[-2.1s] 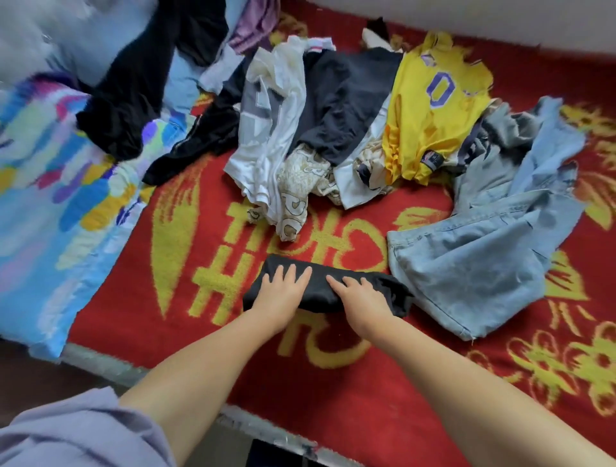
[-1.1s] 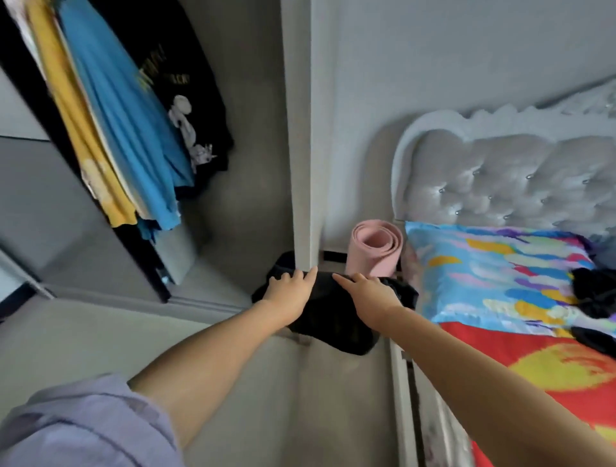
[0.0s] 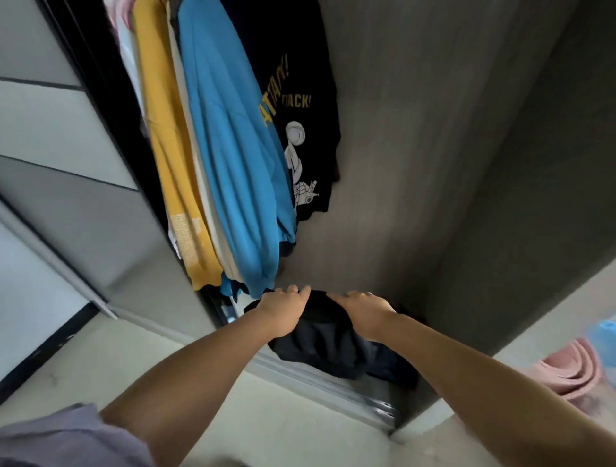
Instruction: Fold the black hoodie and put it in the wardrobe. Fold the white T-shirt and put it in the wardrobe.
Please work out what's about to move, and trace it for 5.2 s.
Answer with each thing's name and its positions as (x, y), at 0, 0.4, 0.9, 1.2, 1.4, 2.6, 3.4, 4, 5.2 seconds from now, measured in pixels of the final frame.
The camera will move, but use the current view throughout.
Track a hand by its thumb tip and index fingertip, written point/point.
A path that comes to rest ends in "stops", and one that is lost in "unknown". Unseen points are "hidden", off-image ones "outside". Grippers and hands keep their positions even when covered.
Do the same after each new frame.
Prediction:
black hoodie: (324, 333) (317, 307) (326, 330) (333, 305) (327, 325) (334, 348) (334, 348) hidden hidden
left hand: (289, 312)/(305, 284) (292, 287)/(308, 272) (311, 309)/(320, 302) (316, 306)/(325, 293) (308, 334)/(320, 320) (339, 271)/(343, 266) (485, 398)/(480, 383) unknown
right hand: (358, 309)/(326, 286) (342, 297)/(325, 277) (334, 319)/(331, 309) (342, 314)/(336, 297) (332, 343)/(327, 326) (362, 294)/(373, 276) (526, 465)/(583, 460) unknown

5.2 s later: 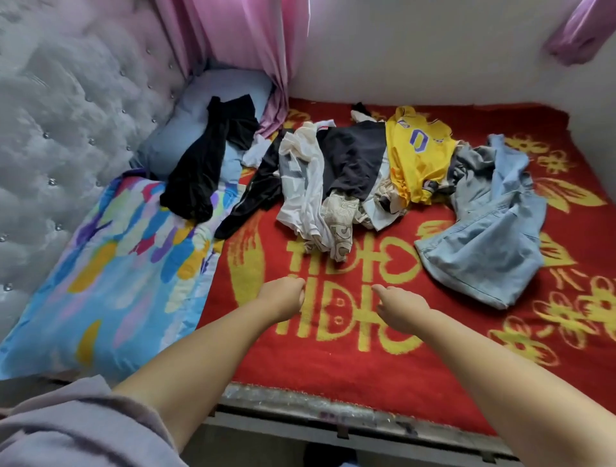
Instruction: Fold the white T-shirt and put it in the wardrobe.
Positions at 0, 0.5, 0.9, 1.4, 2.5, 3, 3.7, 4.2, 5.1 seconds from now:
white T-shirt: (302, 178) (302, 178) (302, 178) (303, 203) (270, 172) (305, 145) (317, 127) (373, 55) (345, 154)
beige patterned garment: (342, 220) (342, 220) (342, 220) (342, 220) (330, 142) (344, 170) (369, 195) stops
left hand: (299, 285)/(298, 289) (305, 259)/(308, 261) (312, 247)/(315, 230) (299, 242)/(298, 240) (283, 86)/(280, 102) (315, 104)/(314, 93) outside (326, 111)/(328, 125) (342, 52)/(352, 65)
right hand: (378, 297)/(373, 281) (343, 280)/(340, 273) (334, 283)/(335, 278) (332, 279)/(334, 276) (354, 87)/(347, 88) outside outside outside outside/(370, 41)

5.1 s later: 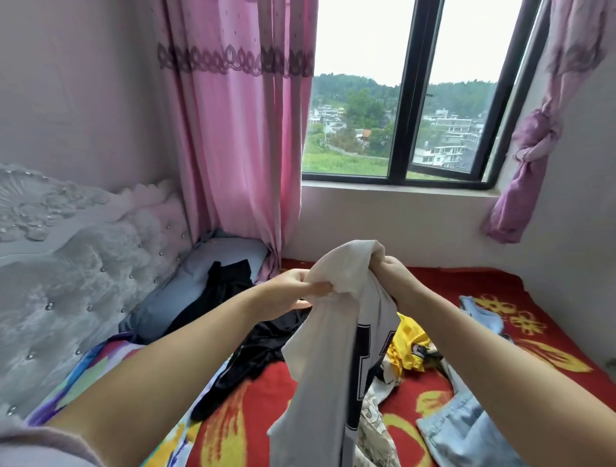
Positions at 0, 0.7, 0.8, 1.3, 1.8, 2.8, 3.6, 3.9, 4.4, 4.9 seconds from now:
white T-shirt: (337, 351) (337, 329) (337, 336) (322, 347) (319, 366) (328, 344) (370, 334) (347, 343) (317, 335) (309, 353)
left hand: (333, 288)/(340, 289) (321, 279)/(317, 279) (293, 262)/(296, 266) (261, 232)/(259, 243) (252, 242)/(242, 262) (271, 254)/(268, 254) (326, 275)/(324, 277) (268, 279)/(274, 276) (276, 228)/(284, 244) (317, 232)/(321, 238)
right hand: (357, 248)/(351, 275) (394, 230)/(379, 233) (410, 228)/(397, 233) (405, 252)/(396, 257) (394, 265)/(386, 272) (397, 226)/(393, 237) (372, 212)/(371, 221) (405, 217)/(403, 225) (373, 219)/(374, 244) (311, 255)/(296, 247)

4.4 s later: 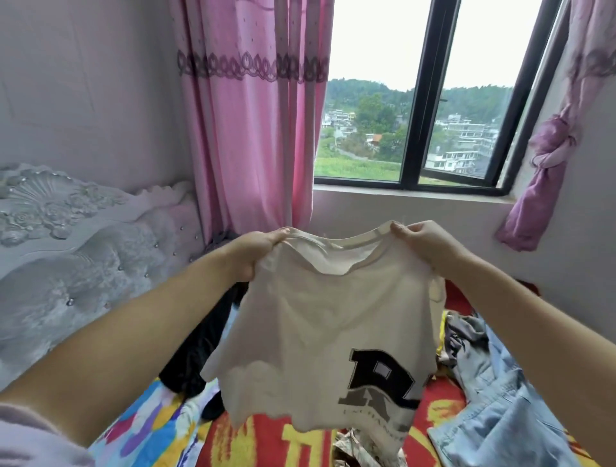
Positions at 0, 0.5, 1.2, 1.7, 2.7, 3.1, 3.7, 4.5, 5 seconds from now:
white T-shirt: (332, 337) (325, 355) (294, 334) (287, 320) (255, 325) (259, 324) (257, 324) (271, 326) (278, 260)
left hand: (293, 231)/(300, 247) (334, 235)/(338, 242) (319, 236)/(323, 242) (295, 196)/(300, 203) (284, 191)/(287, 196) (263, 193)/(270, 199) (278, 211)/(277, 216) (225, 234)/(230, 237) (219, 207)/(228, 206)
right hand: (389, 223)/(389, 248) (327, 257)/(313, 249) (345, 299)/(342, 306) (345, 289)/(347, 280) (305, 285)/(304, 289) (316, 300)/(316, 306) (291, 282)/(284, 278) (336, 278)/(346, 288) (356, 233)/(350, 231)

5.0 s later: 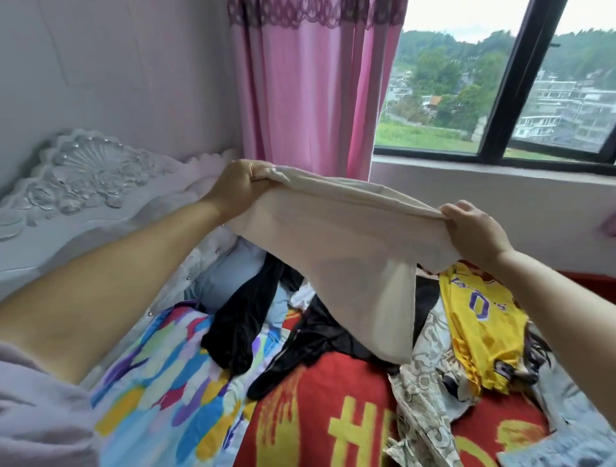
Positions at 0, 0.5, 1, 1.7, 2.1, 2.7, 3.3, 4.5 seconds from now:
white T-shirt: (346, 250) (304, 426) (303, 445) (309, 445) (307, 443) (305, 444) (305, 451) (309, 457)
left hand: (279, 181)/(290, 180) outside outside outside outside outside outside outside
right hand: (450, 220)/(441, 217) outside outside outside outside outside outside outside

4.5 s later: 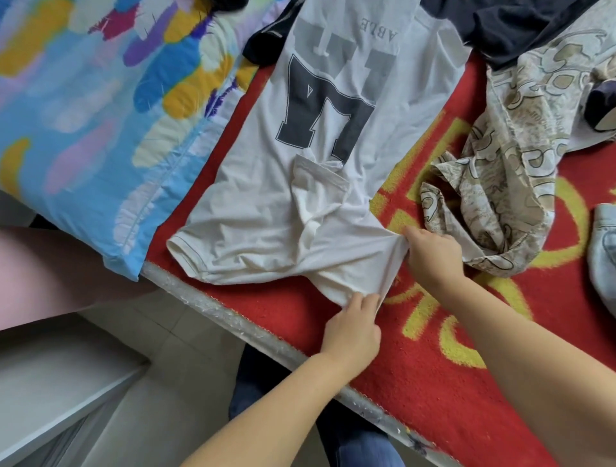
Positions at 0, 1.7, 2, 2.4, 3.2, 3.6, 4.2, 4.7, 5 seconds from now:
white T-shirt: (318, 154) (339, 163) (334, 158) (351, 137) (347, 160) (342, 163) (338, 147) (346, 124) (359, 118)
left hand: (370, 322)/(374, 301) (395, 155)/(376, 139) (364, 158)/(360, 159) (382, 152)/(384, 153) (236, 250)/(213, 240) (203, 253)/(212, 250) (222, 269)/(223, 257) (285, 177)/(297, 174) (292, 201)/(296, 159)
right hand: (417, 243)/(413, 242) (409, 52)/(414, 43) (398, 9)/(401, 9) outside (380, 248)/(405, 251) (392, 265)/(391, 262) (301, 231)/(307, 213) (322, 249)/(316, 242) (350, 205)/(382, 184)

